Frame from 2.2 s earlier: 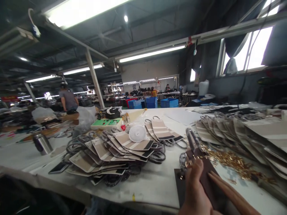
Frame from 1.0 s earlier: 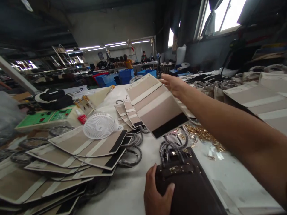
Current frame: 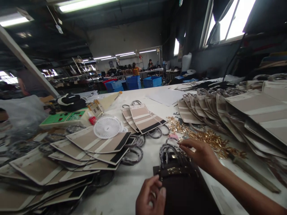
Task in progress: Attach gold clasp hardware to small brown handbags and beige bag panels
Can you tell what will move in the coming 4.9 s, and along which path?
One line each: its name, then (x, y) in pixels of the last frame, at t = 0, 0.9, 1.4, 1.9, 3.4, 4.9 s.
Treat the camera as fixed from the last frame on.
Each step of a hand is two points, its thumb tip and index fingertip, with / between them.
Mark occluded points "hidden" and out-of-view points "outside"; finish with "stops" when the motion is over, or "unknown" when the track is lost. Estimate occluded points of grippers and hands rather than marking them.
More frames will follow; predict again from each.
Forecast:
small gold clasp: (179, 143) outside outside outside outside (185, 171)
right hand: (181, 146)/(179, 146) outside outside outside outside (187, 172)/(180, 168)

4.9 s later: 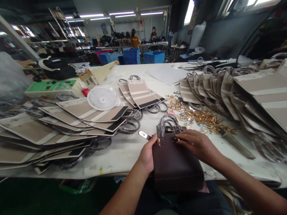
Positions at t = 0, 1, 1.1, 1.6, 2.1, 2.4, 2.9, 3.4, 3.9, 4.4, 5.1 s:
small gold clasp: (178, 140) (172, 140) (172, 140) (172, 140) (173, 142) (173, 142) (172, 141) (172, 142) (172, 144) (172, 145) (175, 143)
left hand: (157, 134)/(171, 139) (156, 135)/(170, 138) (157, 135)/(170, 138) (156, 135)/(169, 138) (157, 134)/(171, 136) (157, 135)/(170, 137) (156, 135)/(169, 137) (157, 135)/(169, 136) (157, 136)/(166, 135) (158, 135)/(167, 136) (160, 137)/(164, 138)
right hand: (179, 141)/(174, 138) (175, 141)/(170, 139) (175, 142)/(170, 139) (174, 140)/(169, 141) (175, 143)/(170, 141) (175, 142)/(170, 142) (174, 141)/(170, 142) (175, 142)/(172, 144) (174, 145)/(170, 145) (174, 146)/(169, 146) (174, 145)/(172, 144)

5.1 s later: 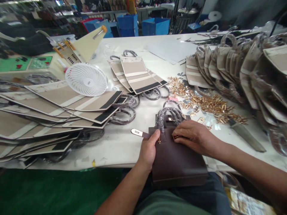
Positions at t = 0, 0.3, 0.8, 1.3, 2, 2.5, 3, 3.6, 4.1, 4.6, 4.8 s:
brown and beige handbag panel with handle: (177, 155) (176, 154) (176, 156) (178, 156) (178, 156) (170, 155) (206, 169) (184, 95) (166, 70) stops
small gold clasp: hidden hidden hidden hidden hidden hidden hidden hidden (168, 91) (170, 96) (176, 147)
right hand: (175, 139)/(173, 138) (176, 139)/(174, 137) (176, 137)/(173, 137) (175, 138)/(172, 139) (176, 137)/(170, 139) (185, 157)/(176, 147) outside/(243, 174) outside (167, 92)/(168, 92) (173, 99)/(170, 100) (178, 149)/(173, 142)

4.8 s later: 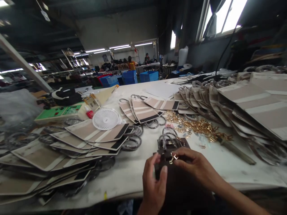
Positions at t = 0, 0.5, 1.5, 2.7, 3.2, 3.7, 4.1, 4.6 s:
small gold clasp: (173, 158) (184, 196) outside (191, 206) (193, 212) outside outside (186, 176)
left hand: (163, 168)/(159, 156) (188, 203)/(181, 187) outside/(195, 211) outside/(192, 200) outside/(193, 208) outside/(201, 214) outside (174, 182)/(167, 165)
right hand: (174, 159)/(171, 156) (191, 207)/(182, 197) outside (196, 208)/(195, 209) outside outside (206, 211)/outside (187, 180)/(184, 176)

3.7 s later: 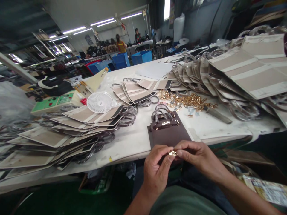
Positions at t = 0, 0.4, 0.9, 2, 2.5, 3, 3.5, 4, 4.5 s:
brown and beige handbag panel with handle: (169, 136) (169, 136) (169, 136) (171, 140) (174, 142) stops
small gold clasp: (173, 153) (175, 155) (169, 134) (168, 127) (172, 126) (170, 124) (169, 125) (169, 126) (168, 127)
left hand: (172, 156)/(175, 151) (173, 158)/(178, 153) (160, 140)/(155, 129) (155, 121)/(166, 123) (156, 122)/(162, 123) (155, 120)/(164, 121) (156, 121)/(165, 122) (155, 121)/(165, 121) (156, 124)/(163, 123)
right hand: (177, 153)/(175, 156) (177, 148)/(179, 157) (169, 135)/(168, 135) (169, 127)/(167, 126) (174, 125)/(171, 126) (172, 124)/(168, 123) (170, 125)/(165, 123) (170, 126)/(169, 127) (169, 127)/(166, 128)

